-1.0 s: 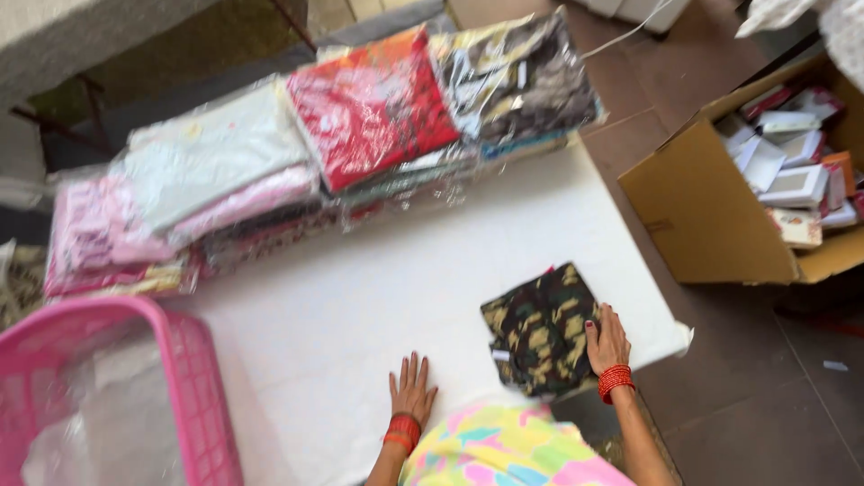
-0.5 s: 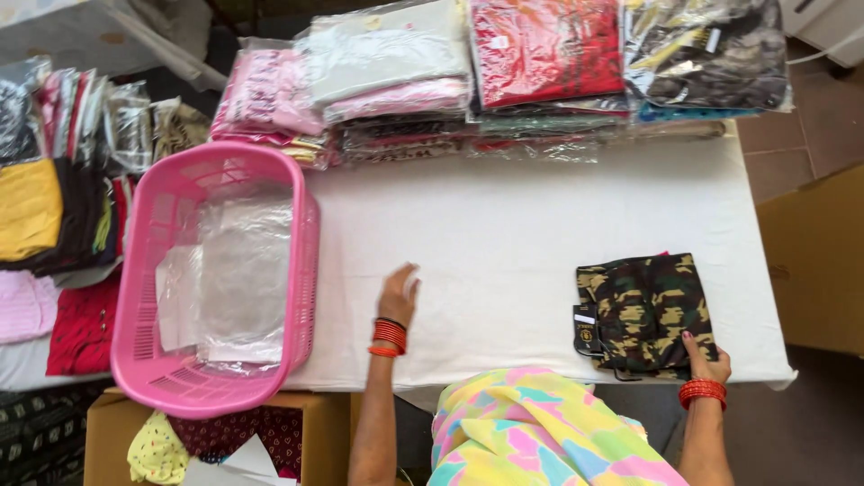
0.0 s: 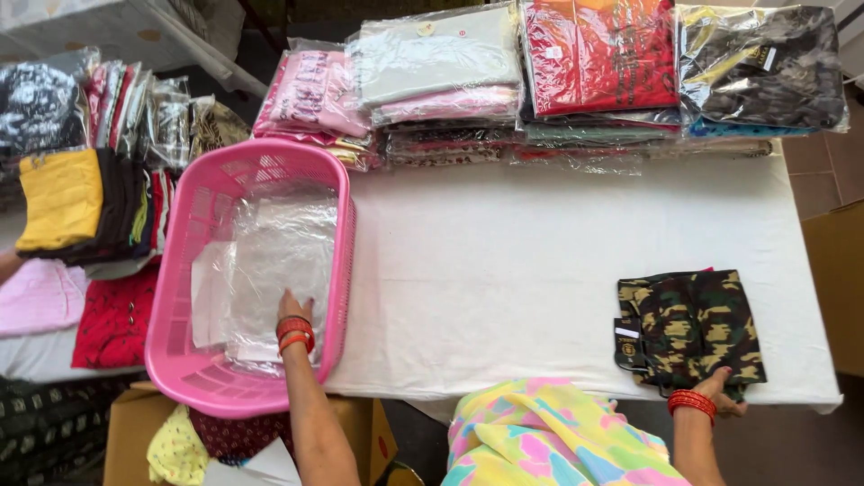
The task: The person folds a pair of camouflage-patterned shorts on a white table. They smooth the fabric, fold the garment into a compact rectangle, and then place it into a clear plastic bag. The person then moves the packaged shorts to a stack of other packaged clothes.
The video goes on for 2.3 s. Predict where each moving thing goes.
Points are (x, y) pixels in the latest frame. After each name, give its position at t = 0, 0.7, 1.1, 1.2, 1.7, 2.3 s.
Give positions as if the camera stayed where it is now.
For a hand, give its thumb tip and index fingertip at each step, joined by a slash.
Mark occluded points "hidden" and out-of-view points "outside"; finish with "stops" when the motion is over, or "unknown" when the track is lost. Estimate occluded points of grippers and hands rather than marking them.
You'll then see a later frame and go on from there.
clear plastic bag: (281, 273) (269, 250) (265, 248) (266, 248) (399, 186) (557, 279)
left hand: (311, 295)/(284, 285) (307, 291)/(295, 287) (299, 290)/(292, 291) (293, 286)/(287, 287) (420, 272)/(422, 257) (510, 324)/(515, 321)
right hand: (728, 366)/(743, 398) (710, 385)/(714, 400) (724, 363)/(750, 374) (724, 352)/(750, 361) (693, 290)/(718, 282) (631, 284)/(633, 280)

